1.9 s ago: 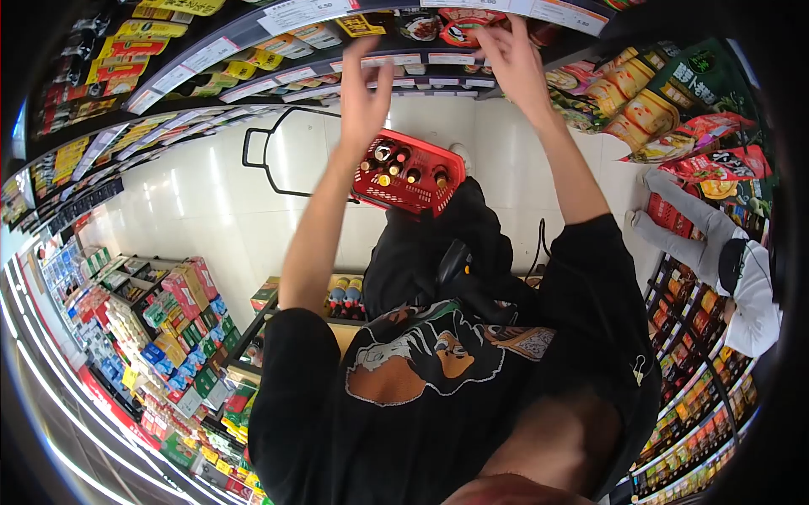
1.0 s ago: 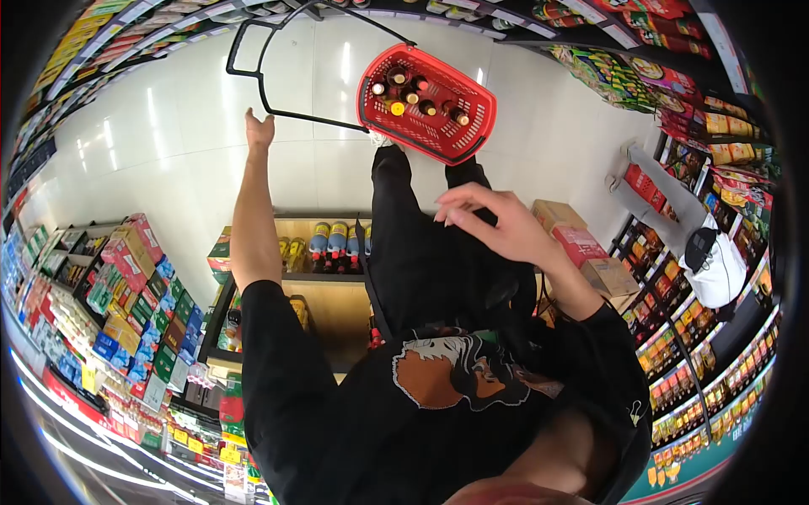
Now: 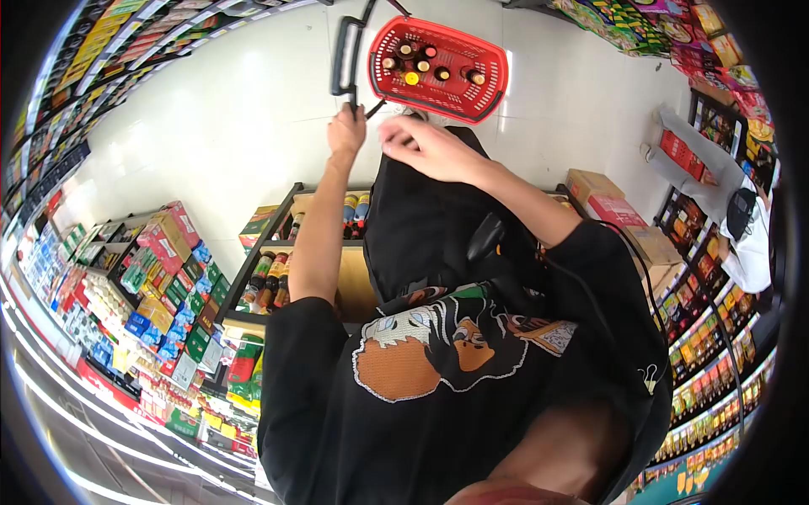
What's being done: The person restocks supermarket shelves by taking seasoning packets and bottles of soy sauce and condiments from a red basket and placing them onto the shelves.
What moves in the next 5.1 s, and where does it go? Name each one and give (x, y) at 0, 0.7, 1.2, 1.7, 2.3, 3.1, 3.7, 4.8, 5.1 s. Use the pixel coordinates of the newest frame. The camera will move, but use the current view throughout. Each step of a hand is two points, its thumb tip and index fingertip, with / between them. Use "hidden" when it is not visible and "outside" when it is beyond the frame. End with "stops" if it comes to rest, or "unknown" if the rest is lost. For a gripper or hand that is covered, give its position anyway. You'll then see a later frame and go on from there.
red shopping basket with black pull handle: (437, 69) (430, 77) (409, 78) (374, 75) (307, 70) (210, 85) (163, 108) (164, 112) (156, 115)
left hand: (362, 106)/(352, 113) (356, 130)/(347, 123) (230, 162)/(237, 153) (196, 165)/(203, 157) (140, 147)/(147, 141) (112, 165)/(118, 159) (97, 159)/(106, 153) (104, 157)/(104, 161) (108, 146)/(100, 145)
right hand: (389, 150)/(386, 130) (302, 114)/(305, 94) (247, 102)/(278, 80) (216, 108)/(233, 103) (170, 104)/(186, 103) (115, 130)/(128, 123) (95, 166)/(108, 149) (111, 177)/(116, 174) (115, 167)/(119, 164)

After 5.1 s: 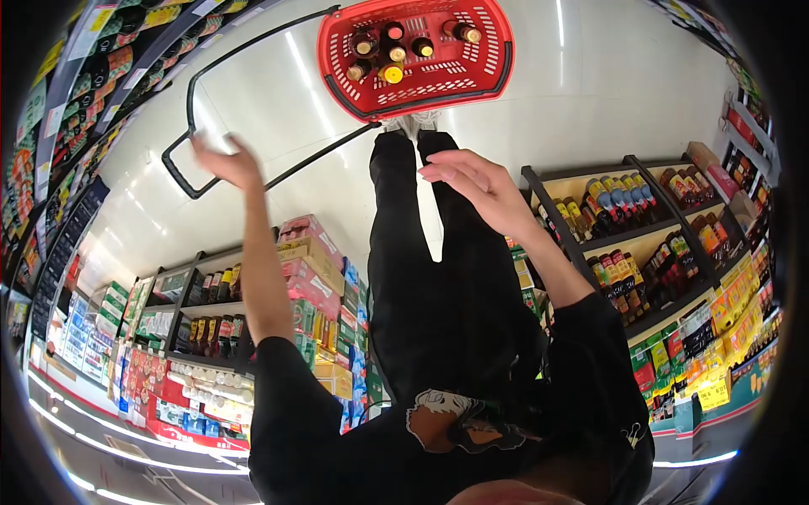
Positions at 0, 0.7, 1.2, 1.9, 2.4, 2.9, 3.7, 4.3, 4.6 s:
yellow squeeze bottle of oyster sauce: (392, 73) (398, 68) (411, 125) outside outside outside hidden hidden hidden
left hand: (229, 134)/(202, 133) (399, 87)/(386, 72) (387, 152)/(375, 112) outside/(257, 424) unknown
right hand: (448, 173)/(433, 163) (473, 151)/(464, 143) (494, 198)/(483, 184) (507, 462)/(455, 415) (403, 487)/(358, 427) (420, 453)/(422, 368) unknown

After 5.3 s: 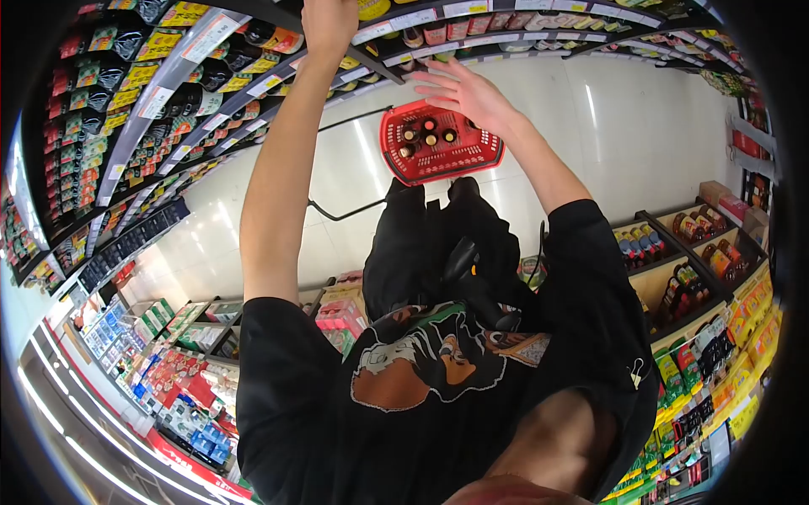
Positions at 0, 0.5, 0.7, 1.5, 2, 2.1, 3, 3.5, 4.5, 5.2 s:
dark sauce bottle with purple and green label: (407, 150) (407, 150) (407, 150) (414, 154) (410, 165) (412, 169) (399, 206) (417, 157) stops
dark sauce bottle with yellow label: (475, 122) (475, 122) (475, 122) (475, 122) (475, 122) (475, 122) (475, 122) (475, 122) (471, 118) (469, 140)
left hand: outside (423, 201)/(419, 202) (422, 200)/(415, 188) (415, 159)/(408, 162) (381, 188)/(377, 197) (371, 197)/(370, 204) (340, 184)/(345, 201) (417, 166)/(402, 172) (420, 154)/(411, 160) (429, 149)/(434, 151)
right hand: (453, 58)/(426, 66) (481, 136)/(459, 144) (467, 160)/(455, 160) (471, 172)/(466, 173) (473, 175)/(469, 168) (472, 165)/(469, 152) (444, 197)/(433, 201) (477, 179)/(472, 181) (476, 116)/(476, 126) (488, 165)/(490, 160)

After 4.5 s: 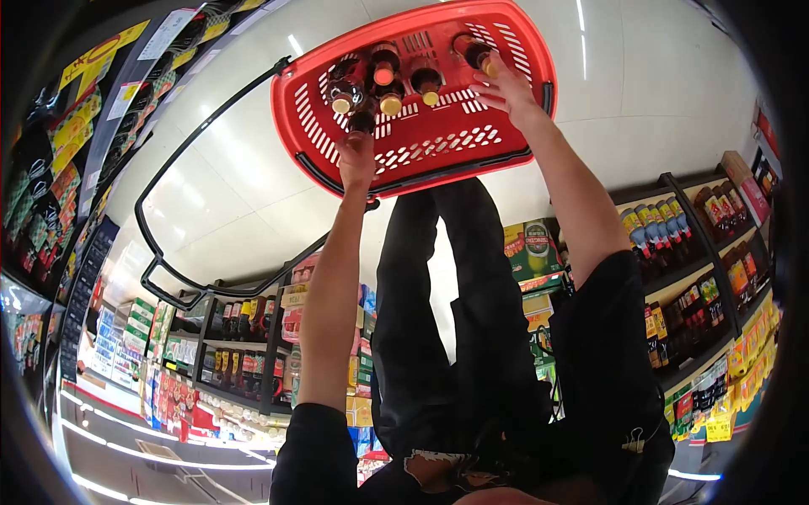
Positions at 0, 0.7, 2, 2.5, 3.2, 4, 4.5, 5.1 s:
dark sauce bottle with yellow label: (475, 53) (502, 157) (497, 84) (481, 54) (480, 65) (480, 65) hidden hidden
soy sauce bottle with gold and red label: (426, 83) (426, 83) (429, 83) (422, 102) (447, 212) (433, 439) outside hidden
left hand: (373, 132)/(357, 138) (393, 169)/(404, 154) (426, 75)/(435, 86) (408, 131)/(430, 134) (487, 298)/(456, 258) (343, 403)/(377, 380) outside outside
right hand: (490, 53)/(485, 66) (544, 239)/(543, 204) (506, 102)/(509, 97) (486, 58)/(487, 62) (456, 186)/(432, 186) (465, 478)/(431, 425) unknown

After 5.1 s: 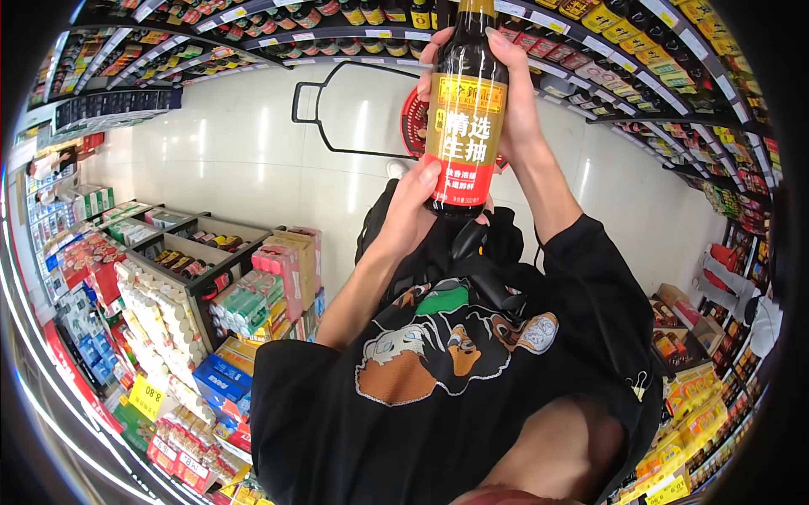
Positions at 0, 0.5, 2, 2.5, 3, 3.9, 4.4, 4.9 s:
soy sauce bottle with gold and red label: (466, 111) (344, 148) (134, 127) (125, 107) (118, 104) (110, 106) (111, 109) (113, 89)
left hand: (430, 161)/(476, 155) (312, 209)/(384, 187) (129, 144)/(148, 136) (126, 121)/(139, 119) (115, 112)/(125, 117) (108, 111)/(114, 116) (113, 115)/(122, 117) (121, 88)/(131, 82)
right hand: (497, 36)/(436, 42) (342, 91)/(310, 103) (122, 98)/(126, 108) (113, 90)/(118, 93) (112, 84)/(121, 84) (103, 90)/(117, 85) (99, 97)/(106, 98) (95, 99)/(100, 91)

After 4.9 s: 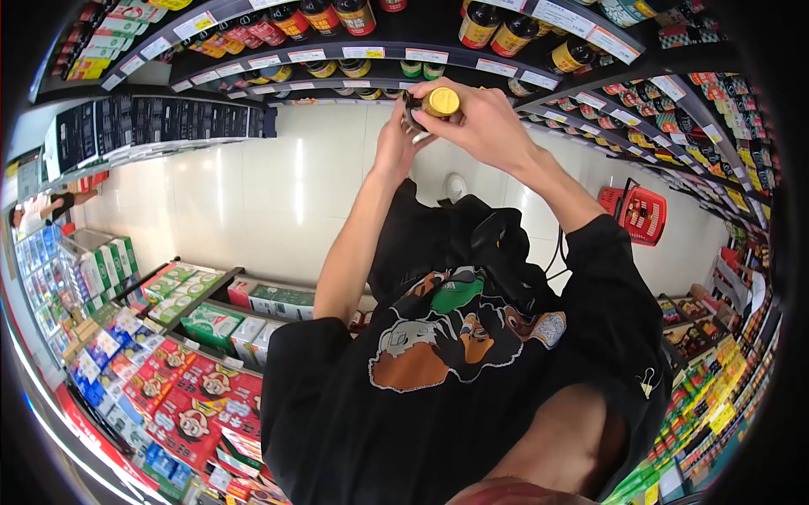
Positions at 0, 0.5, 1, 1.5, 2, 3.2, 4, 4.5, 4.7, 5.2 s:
soy sauce bottle with gold and red label: (431, 109) (390, 46) (395, 19) (390, 16) (393, 13) hidden hidden hidden hidden hidden
left hand: (397, 103)/(422, 102) (383, 47)/(387, 34) (395, 46)/(376, 25) (394, 40)/(372, 20) (402, 32)/(380, 13) (420, 116)/(436, 116) (625, 240)/(628, 246) (603, 210)/(597, 207) (600, 219)/(591, 207) (634, 224)/(630, 228)
right hand: (421, 119)/(423, 95) (389, 53)/(381, 27) (381, 21)/(389, 6) (380, 6)/outside (387, 6)/outside (458, 86)/(455, 74) (632, 249)/(625, 239) (677, 253)/(670, 246) (684, 257)/(678, 252) (676, 273)/(672, 268)

